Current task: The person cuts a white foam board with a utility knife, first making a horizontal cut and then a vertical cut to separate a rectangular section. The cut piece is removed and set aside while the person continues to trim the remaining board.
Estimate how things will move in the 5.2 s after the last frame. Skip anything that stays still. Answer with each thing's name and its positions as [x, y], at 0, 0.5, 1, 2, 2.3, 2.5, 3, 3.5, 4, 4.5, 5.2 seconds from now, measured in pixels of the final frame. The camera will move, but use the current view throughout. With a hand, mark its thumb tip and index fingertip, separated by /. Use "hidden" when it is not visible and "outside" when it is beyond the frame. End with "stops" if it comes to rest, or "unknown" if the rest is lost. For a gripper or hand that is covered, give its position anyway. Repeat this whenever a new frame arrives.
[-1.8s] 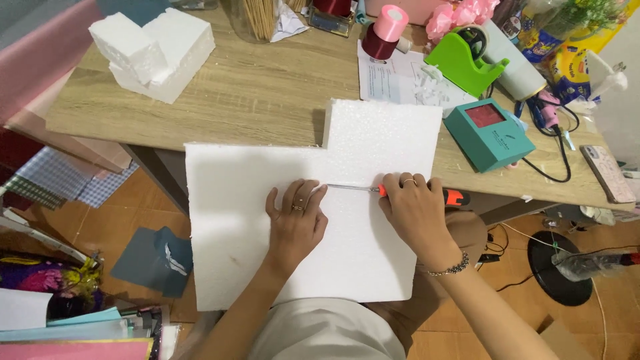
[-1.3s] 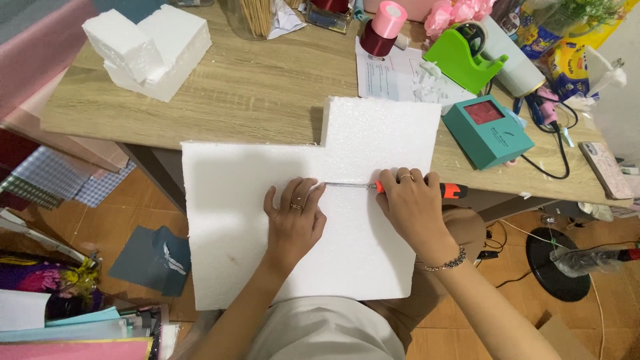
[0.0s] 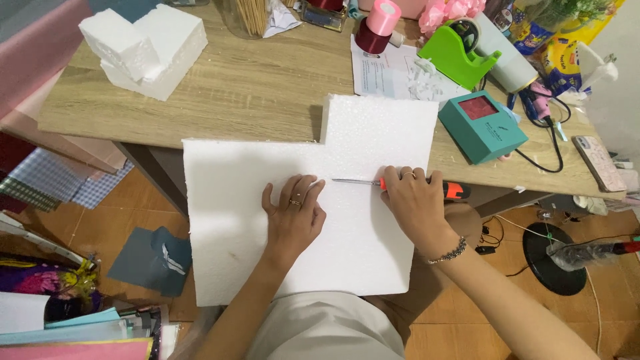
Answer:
orange and black utility knife: [397, 185] [415, 188] [434, 190] [461, 189] [466, 188] [466, 188] [486, 190] [420, 203] [391, 189] [387, 185] [395, 186]
right hand: [390, 195]/[396, 186] [410, 194]/[416, 188] [428, 197]/[438, 191] [450, 199]/[459, 186] [454, 198]/[463, 186] [455, 196]/[462, 184] [476, 196]/[481, 187] [419, 214]/[423, 202] [388, 196]/[392, 186] [384, 193]/[387, 185] [392, 193]/[394, 185]

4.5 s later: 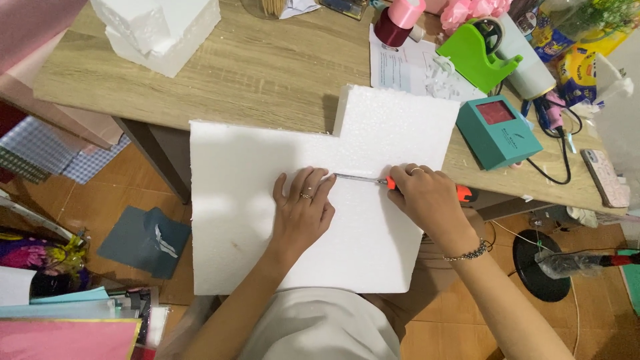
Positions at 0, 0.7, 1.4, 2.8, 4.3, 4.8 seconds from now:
orange and black utility knife: [400, 184] [408, 186] [431, 192] [466, 194] [499, 232] [352, 197]
left hand: [326, 196]/[334, 178] [326, 197]/[334, 178] [329, 198]/[339, 181] [330, 199]/[340, 182] [318, 167]/[328, 147] [323, 143]/[327, 135]
right hand: [396, 192]/[400, 184] [404, 193]/[407, 185] [426, 200]/[431, 191] [454, 202]/[460, 185] [482, 245]/[491, 231] [356, 218]/[359, 188]

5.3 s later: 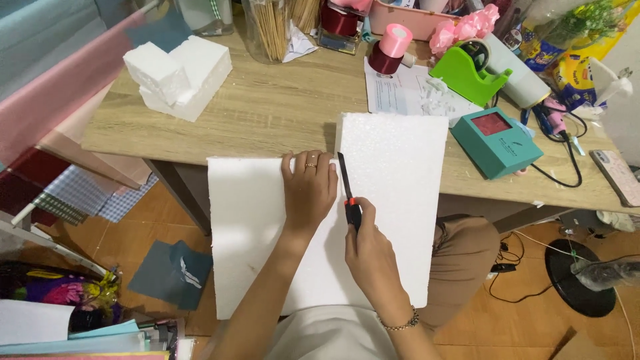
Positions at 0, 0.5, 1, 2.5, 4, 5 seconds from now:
large L-shaped white foam board: [336, 220] [335, 219] [335, 220] [338, 221] [347, 232] [348, 236]
orange and black utility knife: [353, 210] [348, 211] [345, 200] [344, 203] [357, 233] [370, 249]
left hand: [329, 162]/[330, 161] [329, 163]/[330, 161] [335, 165]/[331, 157] [341, 166]/[334, 160] [350, 179]/[346, 176] [336, 156]/[328, 189]
right hand: [354, 230]/[353, 205] [353, 243]/[353, 202] [355, 230]/[352, 195] [353, 233]/[353, 198] [367, 271]/[362, 225] [379, 289]/[375, 238]

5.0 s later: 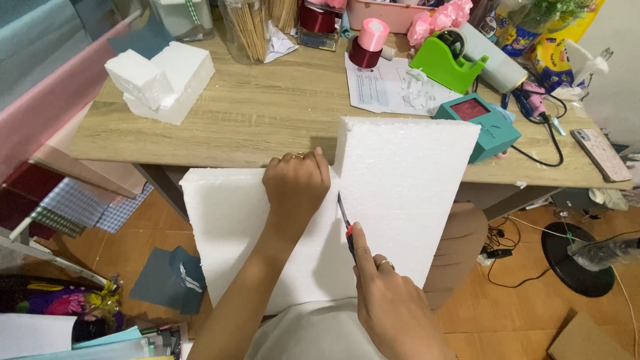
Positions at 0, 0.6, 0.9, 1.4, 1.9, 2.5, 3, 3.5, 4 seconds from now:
large L-shaped white foam board: [331, 225] [323, 220] [324, 225] [328, 191] [329, 197] [330, 205] [331, 203] stops
orange and black utility knife: [352, 236] [380, 246] [360, 247] [372, 216] [366, 213] [365, 211] [358, 197] [360, 203] [356, 203]
left hand: [314, 149]/[309, 181] [305, 147]/[301, 181] [305, 161]/[303, 188] [323, 127]/[313, 152] [321, 141]/[315, 165] [326, 150]/[318, 165] [327, 146]/[321, 167] [326, 141]/[319, 159] [323, 134]/[316, 157]
right hand: [362, 274]/[357, 225] [393, 284]/[390, 230] [372, 280]/[366, 234] [383, 254]/[380, 216] [376, 254]/[367, 210] [375, 259]/[365, 212] [369, 227]/[357, 196] [372, 241]/[361, 203] [364, 267]/[359, 199]

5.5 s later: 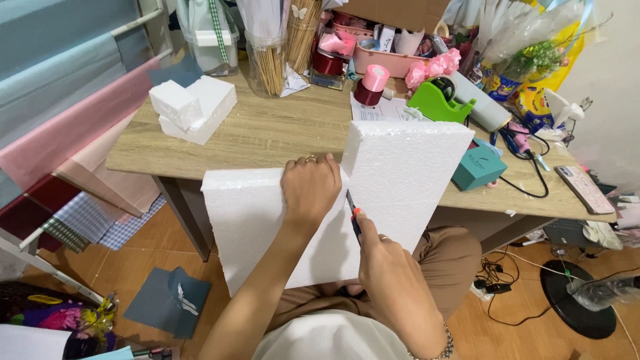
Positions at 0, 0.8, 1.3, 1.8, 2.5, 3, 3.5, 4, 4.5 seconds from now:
orange and black utility knife: [357, 217] [373, 217] [366, 205] [361, 200] [360, 203] [363, 212] [356, 206] [354, 209] [358, 215]
right hand: [367, 275]/[359, 219] [380, 251]/[375, 216] [372, 233]/[368, 206] [368, 217]/[364, 200] [371, 222]/[364, 198] [386, 243]/[369, 205] [383, 244]/[361, 201] [373, 240]/[359, 202] [370, 252]/[362, 209]

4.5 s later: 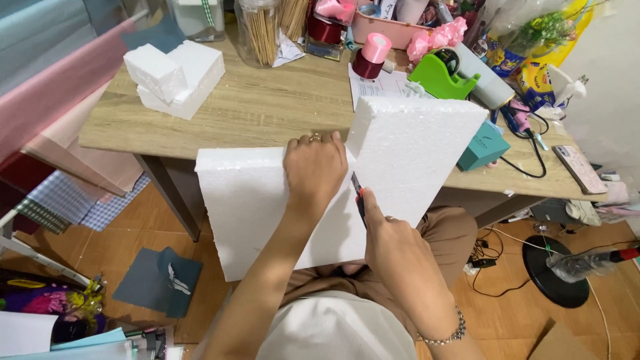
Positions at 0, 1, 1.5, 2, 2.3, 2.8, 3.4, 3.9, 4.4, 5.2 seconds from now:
large L-shaped white foam board: [336, 191] [339, 193] [336, 190] [343, 195] [354, 180] [358, 186] [364, 190] [356, 187] [357, 180] [355, 182]
orange and black utility knife: [361, 198] [362, 203] [355, 193] [365, 207] [380, 199] [379, 202] [382, 213] [373, 196] [376, 200] [380, 202]
left hand: [335, 134]/[326, 152] [339, 138]/[330, 157] [334, 133]/[325, 150] [340, 134]/[332, 159] [363, 118]/[343, 139] [363, 130]/[350, 144] [366, 138]/[353, 155] [360, 135]/[350, 153] [360, 125]/[348, 150] [358, 128]/[349, 150]
right hand: [374, 236]/[366, 192] [384, 242]/[367, 195] [374, 226]/[362, 191] [379, 253]/[370, 199] [386, 246]/[386, 191] [384, 233]/[383, 194] [355, 280]/[389, 207] [354, 255]/[378, 185] [389, 238]/[382, 192] [393, 235]/[384, 198]

